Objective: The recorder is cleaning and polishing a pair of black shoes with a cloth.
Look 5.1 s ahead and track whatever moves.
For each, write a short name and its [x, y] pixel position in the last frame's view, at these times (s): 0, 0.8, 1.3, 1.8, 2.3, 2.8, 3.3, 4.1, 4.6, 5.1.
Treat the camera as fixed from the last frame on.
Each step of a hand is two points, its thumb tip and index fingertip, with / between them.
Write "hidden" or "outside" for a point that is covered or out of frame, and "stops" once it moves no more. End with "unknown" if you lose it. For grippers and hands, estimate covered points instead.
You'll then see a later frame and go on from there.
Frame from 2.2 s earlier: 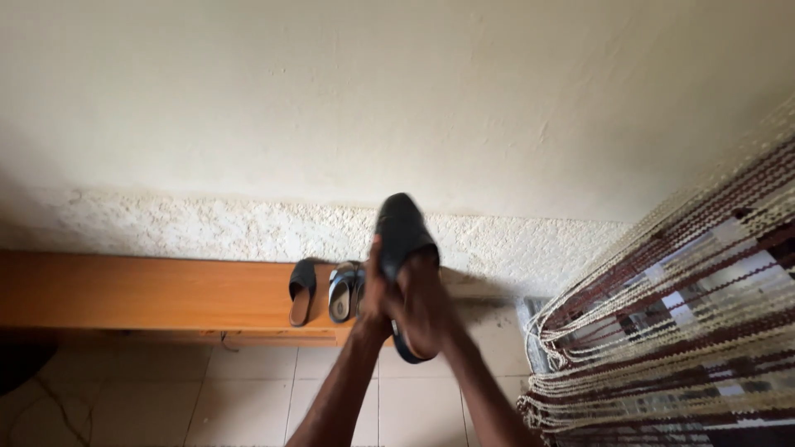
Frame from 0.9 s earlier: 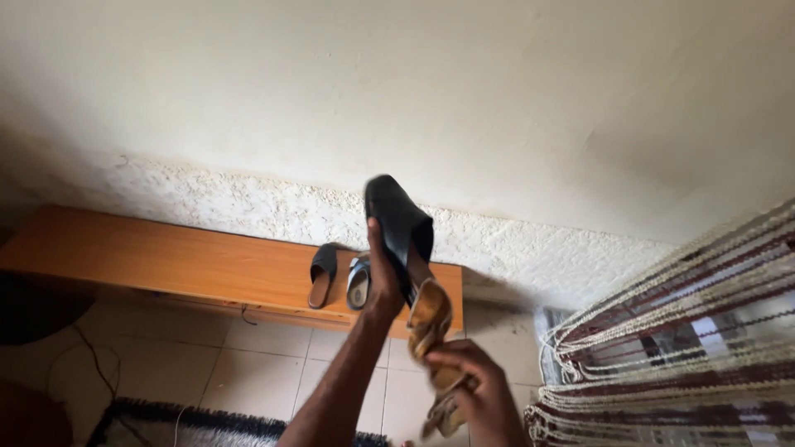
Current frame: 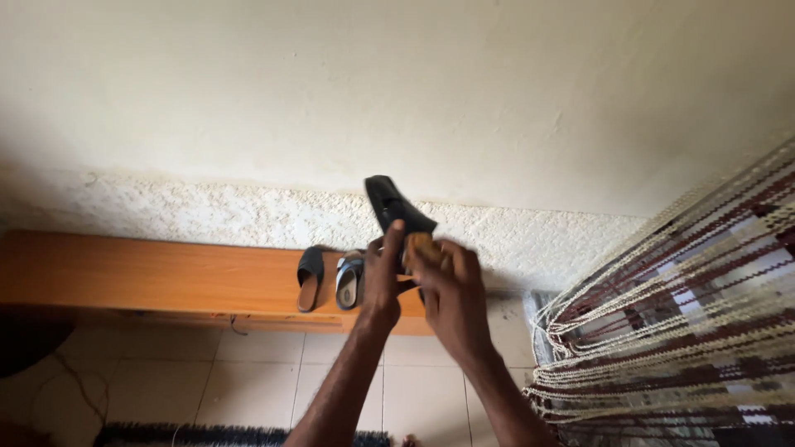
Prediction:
black leather mule shoe: [400, 223] [434, 287] [444, 276] [449, 283] [401, 258] [392, 250] [400, 234] [363, 207] [394, 251] [413, 263]
tan cleaning cloth: [422, 250] [467, 232] [487, 213] [484, 195] [457, 308] [425, 290] [432, 329] [440, 381] [461, 286] [465, 281]
left hand: [393, 226]/[398, 239] [446, 306]/[453, 277] [436, 302]/[454, 275] [441, 311]/[446, 287] [386, 247]/[414, 252] [348, 229]/[402, 227] [360, 234]/[397, 231] [331, 208]/[365, 188] [369, 286]/[386, 246] [381, 284]/[373, 250]
right hand: [425, 282]/[415, 258] [479, 244]/[457, 219] [510, 243]/[482, 213] [498, 219]/[483, 197] [459, 279]/[453, 256] [418, 283]/[428, 272] [369, 279]/[395, 255] [449, 349]/[439, 344] [481, 230]/[472, 238] [457, 216]/[476, 219]

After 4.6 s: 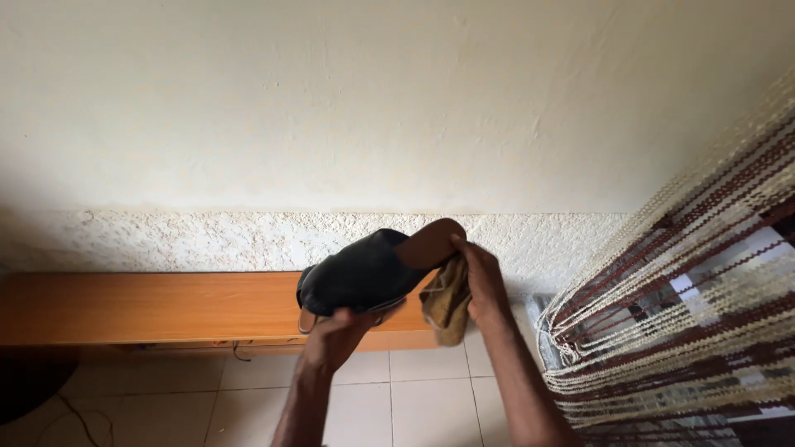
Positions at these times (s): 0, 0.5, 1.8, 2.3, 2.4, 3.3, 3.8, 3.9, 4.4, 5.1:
black leather mule shoe: [375, 269] [396, 279] [430, 292] [414, 278] [405, 273] [395, 266] [392, 264] [390, 259] [398, 295] [378, 312]
tan cleaning cloth: [446, 298] [448, 293] [463, 214] [429, 230] [418, 243] [420, 321] [413, 335] [415, 333] [441, 364] hidden
left hand: [351, 308]/[367, 265] [366, 303]/[357, 270] [410, 294]/[429, 296] [392, 272]/[417, 281] [382, 266]/[414, 271] [357, 273]/[372, 269] [352, 267]/[388, 266] [353, 266]/[390, 265] [388, 287]/[374, 283] [421, 338]/[418, 322]
right hand: [460, 241]/[453, 249] [433, 229]/[453, 231] [459, 227]/[465, 218] [431, 226]/[438, 221] [421, 262]/[430, 253] [428, 296]/[433, 290] [399, 340]/[409, 317] [389, 327]/[416, 309] [428, 315]/[436, 315] [402, 284]/[399, 270]

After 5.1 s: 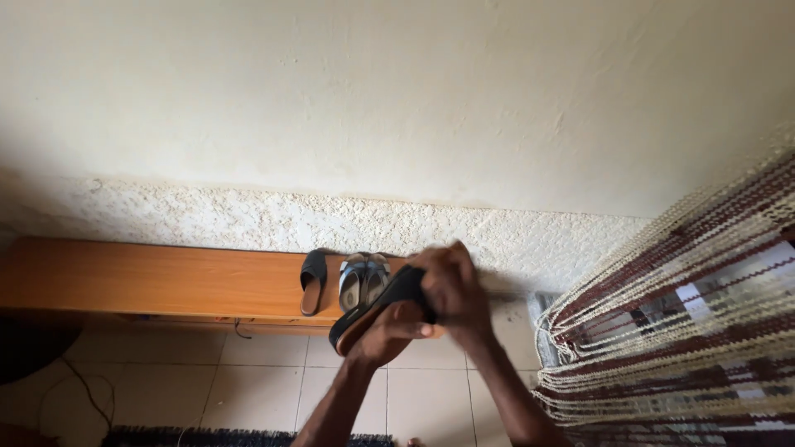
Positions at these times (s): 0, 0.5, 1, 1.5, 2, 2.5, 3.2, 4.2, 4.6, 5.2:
black leather mule shoe: [391, 302] [395, 293] [393, 299] [403, 288] [374, 261] [292, 248] [219, 242] [206, 233] [231, 214] [123, 243]
tan cleaning cloth: hidden hidden [441, 268] [450, 257] [429, 232] [359, 301] [318, 339] [321, 297] [313, 303] [300, 311]
left hand: [434, 330]/[430, 314] [406, 307]/[404, 319] [431, 348]/[426, 297] [387, 293]/[413, 282] [304, 262]/[365, 240] [231, 276]/[281, 232] [136, 268]/[195, 225] [164, 248]/[214, 218] [201, 235]/[239, 216] [76, 259]/[130, 221]
right hand: [419, 276]/[416, 262] [442, 271]/[441, 243] [436, 269]/[439, 252] [446, 262]/[451, 235] [425, 229]/[429, 219] [345, 320]/[344, 298] [301, 289]/[287, 288] [263, 259]/[288, 250] [217, 235]/[240, 230] [260, 286]/[246, 275]

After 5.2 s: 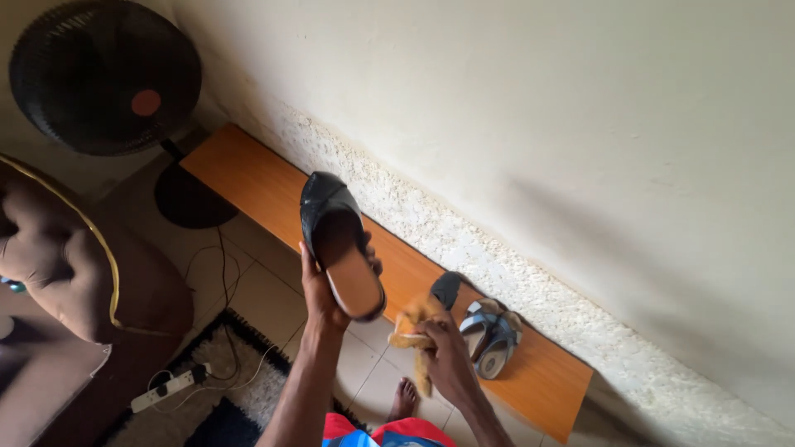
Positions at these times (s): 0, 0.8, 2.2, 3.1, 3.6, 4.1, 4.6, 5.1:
black leather mule shoe: [339, 246] [379, 279] [408, 249] [431, 215] [440, 238] [459, 248] [428, 214] [436, 216]
black leather mule shoe: [445, 291] [445, 291] [451, 245] [477, 213] [476, 203] [496, 199] [471, 184] [482, 217]
tan cleaning cloth: [417, 333] [360, 255] stops
left hand: [297, 240]/[356, 226] [354, 274]/[372, 273] [380, 253]/[399, 251] [277, 349]/[286, 353] [294, 330]/[306, 329] [278, 339]/[285, 341] [286, 336]/[297, 335] [283, 346]/[288, 348]
right hand: [422, 348]/[416, 328] [453, 299]/[441, 302] [469, 267]/[448, 252] [520, 242]/[472, 214] [480, 230]/[463, 212] [501, 213]/[484, 194] [494, 198]/[475, 186] [517, 236]/[477, 212]

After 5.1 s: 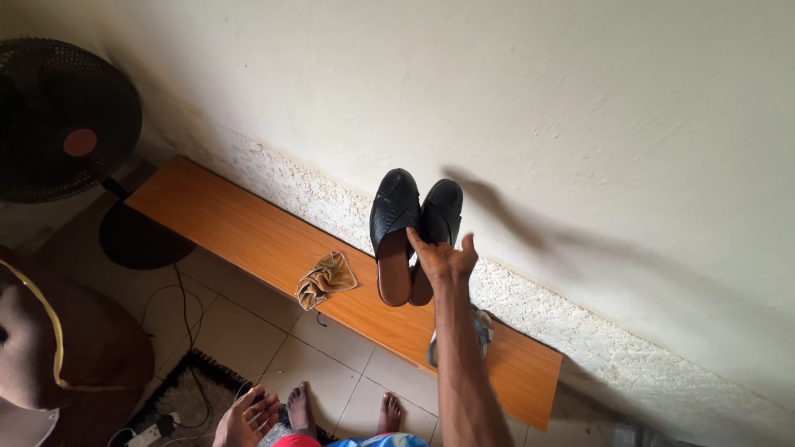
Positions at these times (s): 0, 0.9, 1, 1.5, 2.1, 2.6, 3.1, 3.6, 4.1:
black leather mule shoe: [394, 232] [436, 251] [438, 251] [421, 263] [424, 288] [424, 299] [423, 292] [401, 270] [354, 263]
black leather mule shoe: [437, 227] [387, 265] [390, 260] [376, 269] [381, 279] [380, 296] [402, 350] [443, 307] [402, 269]
left hand: [252, 390]/[258, 391] [260, 392]/[265, 393] [260, 391]/[267, 392] [379, 310]/[393, 273] [378, 294]/[386, 285] [384, 307]/[400, 300] [380, 276]/[391, 295] [361, 276]/[400, 277] [351, 264]/[377, 258]
right hand: [472, 240]/[432, 223] [403, 311]/[418, 305] [400, 308]/[415, 305] [394, 310]/[404, 305] [393, 319]/[394, 286] [408, 328]/[397, 298] [385, 317]/[382, 306] [398, 333]/[395, 329] [404, 297]/[384, 294]

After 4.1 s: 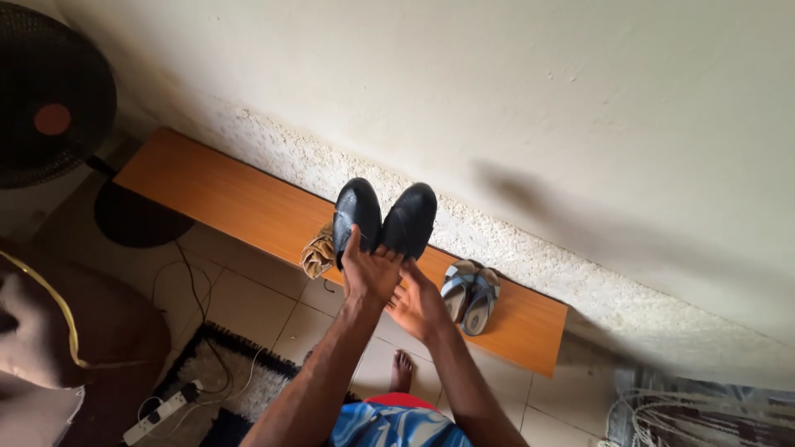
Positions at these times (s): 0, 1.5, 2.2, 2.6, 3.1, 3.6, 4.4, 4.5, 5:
black leather mule shoe: [356, 227] [388, 271] [404, 248] [409, 243] [402, 242] [402, 242] [402, 242] [404, 236] [402, 246]
black leather mule shoe: [406, 231] [427, 287] [430, 271] [430, 264] [423, 256] stops
tan cleaning cloth: [319, 252] [319, 252] [319, 252] [319, 252] [319, 252] [341, 255] [405, 291] [397, 290] [397, 311]
left hand: [354, 230]/[380, 223] [378, 287]/[381, 297] [400, 260]/[399, 269] [413, 255]/[405, 263] [366, 249]/[362, 223] [349, 253]/[339, 233] [398, 262]/[397, 265] [407, 252]/[404, 259] [407, 258]/[401, 267]
right hand: [409, 261]/[389, 259] [432, 298]/[428, 297] [430, 277]/[427, 279] [430, 273]/[428, 276] [410, 277]/[407, 281] [372, 277]/[371, 279] [395, 275]/[409, 273] [396, 276]/[402, 265] [399, 297]/[392, 288]

